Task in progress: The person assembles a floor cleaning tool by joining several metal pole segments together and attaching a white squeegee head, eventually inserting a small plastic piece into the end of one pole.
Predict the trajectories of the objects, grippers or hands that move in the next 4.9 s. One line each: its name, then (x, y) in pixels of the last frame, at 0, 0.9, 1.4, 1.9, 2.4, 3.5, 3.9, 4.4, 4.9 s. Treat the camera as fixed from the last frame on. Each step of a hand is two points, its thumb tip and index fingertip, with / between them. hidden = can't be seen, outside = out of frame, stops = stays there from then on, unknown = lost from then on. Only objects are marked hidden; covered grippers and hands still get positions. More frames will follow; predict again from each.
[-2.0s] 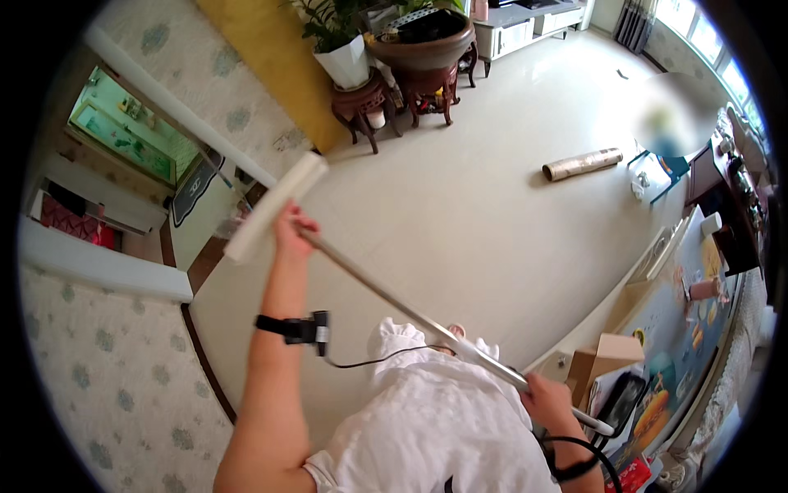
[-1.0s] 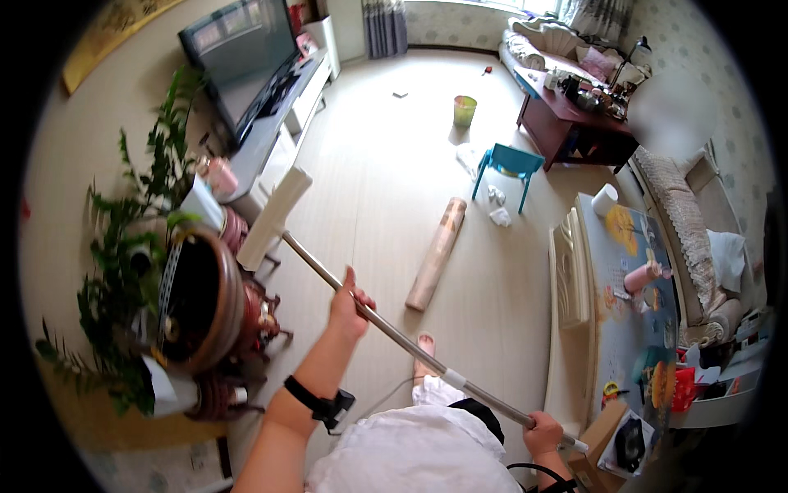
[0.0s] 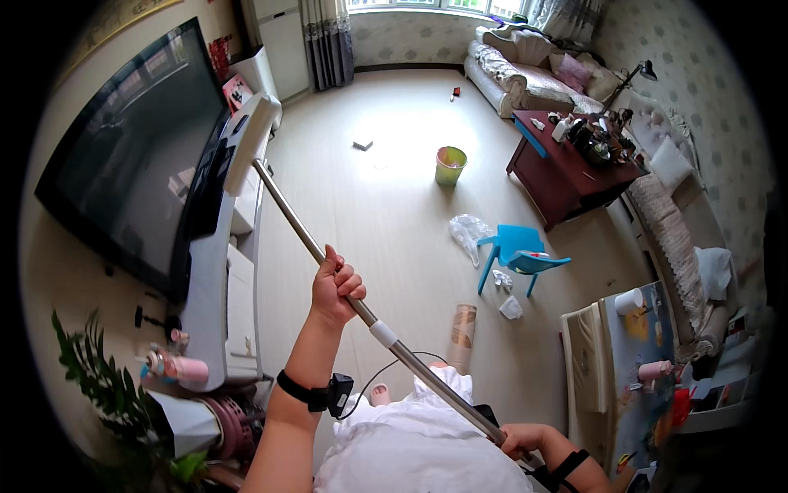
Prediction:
white squeegee head on metal pole with white collar: (298, 227) (344, 59) (379, 52) (435, 83) (437, 74) (451, 62) (469, 93) (498, 82) (495, 88)
metal pole segment with white end cap: (458, 403) (430, 117) (426, 96) (455, 107) (445, 86) (456, 71) (460, 90) (486, 86) (479, 84)
left hand: (323, 246)/(337, 265) (358, 60)/(361, 67) (397, 64)/(396, 66) (405, 77)/(404, 82) (386, 78)/(385, 82) (403, 54)/(401, 57) (429, 57)/(428, 60) (469, 61)/(468, 65) (477, 63)/(476, 66)
right hand: (498, 454)/(486, 450) (477, 178)/(482, 174) (453, 137)/(458, 137) (462, 114)/(469, 117) (447, 88)/(449, 90) (458, 73)/(459, 75) (456, 83)/(458, 87) (477, 84)/(481, 88) (469, 75)/(474, 80)

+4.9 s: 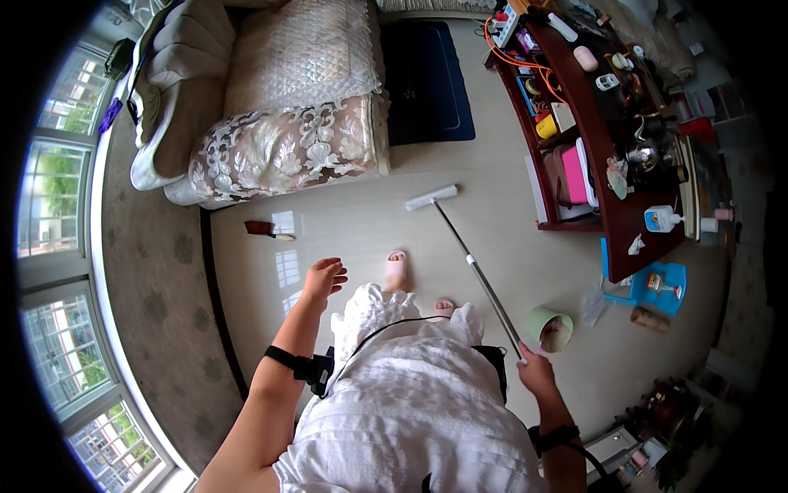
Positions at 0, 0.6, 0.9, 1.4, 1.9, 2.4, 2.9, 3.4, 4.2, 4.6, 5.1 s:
white squeegee head on metal pole with white collar: (449, 226) (456, 207) (496, 275) (537, 220) (561, 141) (526, 195) (531, 190) (497, 267) (570, 284) (540, 286) (568, 322)
metal pole segment with white end cap: (499, 311) (489, 299) (499, 374) (536, 301) (555, 195) (524, 284) (506, 266) (429, 321) (517, 304) (478, 307) (436, 350)
left hand: (339, 264)/(340, 261) (349, 234)/(351, 233) (383, 232)/(384, 230) (432, 218)/(427, 214) (450, 181)/(444, 180) (476, 105)/(474, 110) (483, 108)/(481, 110) (478, 186)/(477, 185) (543, 188)/(538, 188) (562, 209)/(556, 208) (550, 311)/(540, 303)
right hand: (520, 365)/(520, 343) (502, 353)/(505, 331) (498, 420)/(505, 403) (535, 349)/(538, 335) (555, 223)/(553, 220) (524, 331)/(532, 320) (491, 302)/(501, 297) (388, 345)/(404, 346) (486, 313)/(489, 317) (447, 318)/(446, 321) (372, 363)/(382, 374)

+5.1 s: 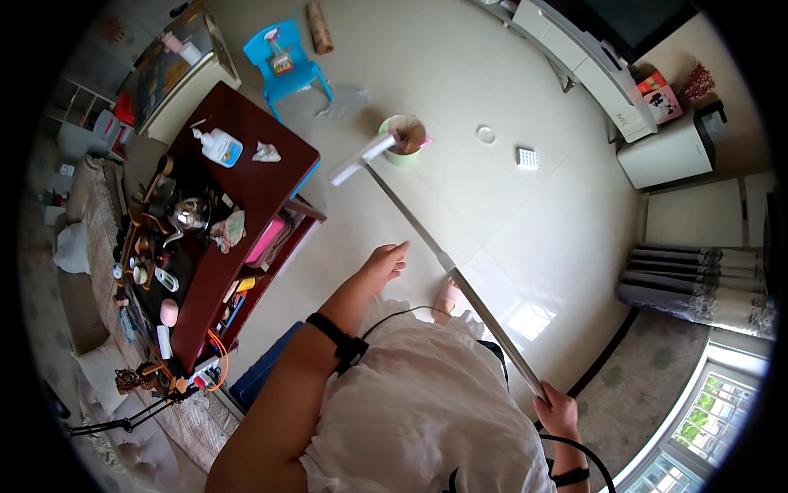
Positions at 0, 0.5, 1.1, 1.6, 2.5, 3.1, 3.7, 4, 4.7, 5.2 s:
white squeegee head on metal pole with white collar: (399, 205) (521, 120) (630, 99) (641, 111) (654, 109) (644, 86) (667, 83) (704, 117) (673, 71) (678, 63)
metal pole segment with white end cap: (505, 343) (584, 324) (628, 347) (626, 350) (631, 343) (628, 304) (645, 301) (667, 335) (604, 302) (602, 293)
left hand: (405, 246)/(403, 251) (571, 186)/(566, 202) (643, 173)/(645, 207) (661, 202)/(652, 230) (667, 216)/(674, 228) (675, 197)/(670, 193) (696, 193)/(696, 201) (712, 233)/(723, 243) (700, 164)/(706, 180) (706, 149)/(708, 158)
right hand: (537, 400)/(543, 384) (568, 348)/(576, 334) (610, 301)/(593, 299) (599, 285)/(602, 275) (598, 322)/(593, 319) (602, 285)/(612, 284) (615, 279)/(621, 272) (624, 330)/(619, 308) (591, 337)/(590, 321) (592, 347)/(591, 334)

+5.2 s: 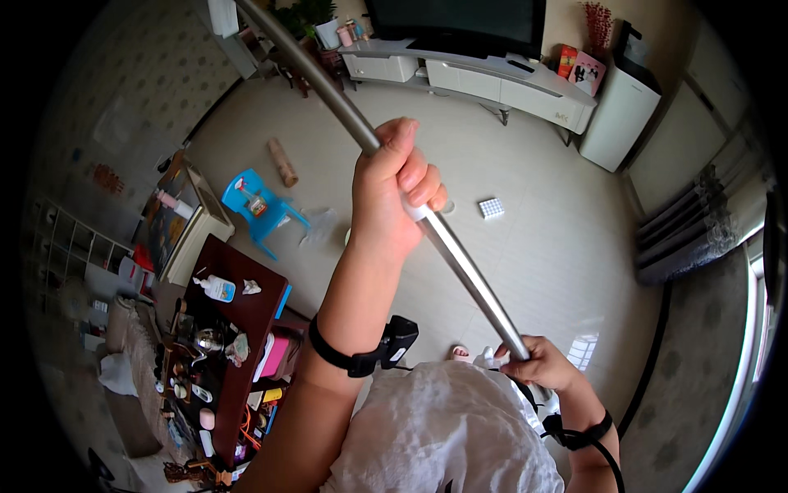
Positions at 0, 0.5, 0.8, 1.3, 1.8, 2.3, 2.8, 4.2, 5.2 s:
white squeegee head on metal pole with white collar: (327, 90) (297, 118) (336, 139) (367, 171) (366, 177) (351, 196) (355, 200) (353, 207) (399, 234)
metal pole segment with white end cap: (495, 313) (527, 284) (559, 175) (538, 180) (576, 226) (588, 327) (569, 345) (517, 289) (562, 250)
left hand: (395, 121)/(408, 124) (352, 111)/(358, 122) (389, 131)/(396, 143) (386, 155)/(407, 172) (373, 162)/(376, 165) (335, 174)/(343, 175) (348, 183)/(350, 174) (347, 189)/(353, 180) (359, 201)/(380, 207)
right hand: (505, 371)/(501, 358) (527, 356)/(534, 349) (506, 298)/(512, 271) (491, 268)/(482, 257) (553, 278)/(537, 270) (565, 339)/(574, 332) (555, 321)/(561, 319) (531, 326)/(539, 318) (504, 309)/(460, 271)

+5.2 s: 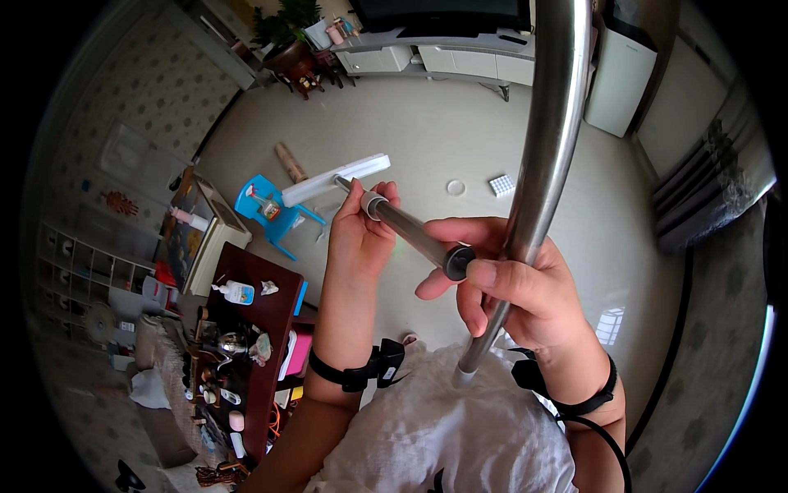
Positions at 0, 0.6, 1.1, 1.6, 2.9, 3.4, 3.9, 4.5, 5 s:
white squeegee head on metal pole with white collar: (379, 207) (397, 204) (373, 196) (333, 190) (321, 187) (309, 183) (291, 193) (287, 177) (289, 172)
metal pole segment with white end cap: (538, 197) (547, 179) (552, 174) (602, 175) (576, 177) (505, 176) (542, 259) (549, 283) (528, 287)
left hand: (348, 183)/(369, 186) (425, 205)/(425, 201) (448, 231)/(405, 186) (405, 211)/(350, 163) (398, 208)/(338, 157) (413, 224)/(356, 173) (326, 192)/(308, 169) (357, 193)/(315, 155) (373, 199)/(325, 157)
right hand: (473, 267)/(431, 233) (473, 261)/(471, 242) (499, 280)/(479, 244) (496, 278)/(499, 258) (494, 255)/(498, 235) (449, 273)/(461, 248) (574, 307)/(582, 287) (570, 318)/(588, 290) (554, 310)/(569, 285)

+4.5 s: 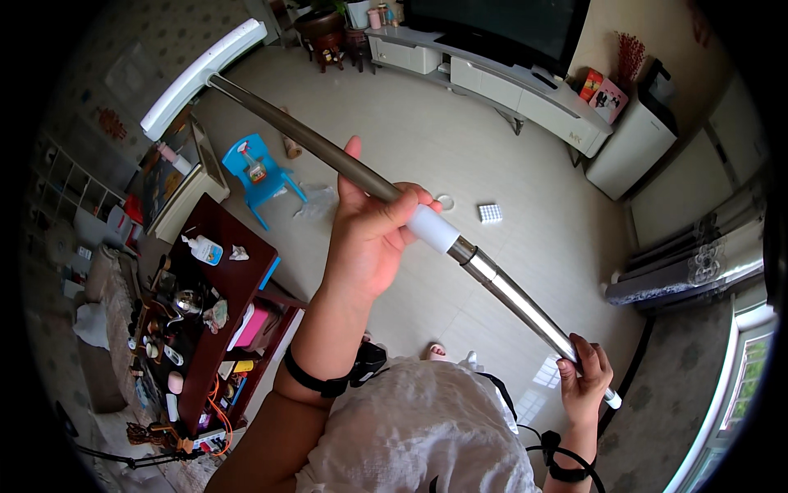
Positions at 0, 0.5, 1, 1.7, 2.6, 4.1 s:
white squeegee head on metal pole with white collar: (329, 153) (328, 148) (320, 146) (297, 131) (267, 139) (281, 136)
metal pole segment with white end cap: (542, 325) (538, 329) (514, 322) (487, 322) (475, 299) (463, 320)
left hand: (406, 197)/(362, 139) (420, 208)/(373, 145) (399, 163)/(380, 150) (360, 148)/(364, 161) (324, 142)/(328, 159) (330, 136)/(331, 150)
right hand: (555, 360)/(575, 339) (544, 350)/(562, 331) (516, 343)/(540, 316) (494, 374)/(522, 332) (562, 361)/(561, 348) (505, 386)/(508, 377)

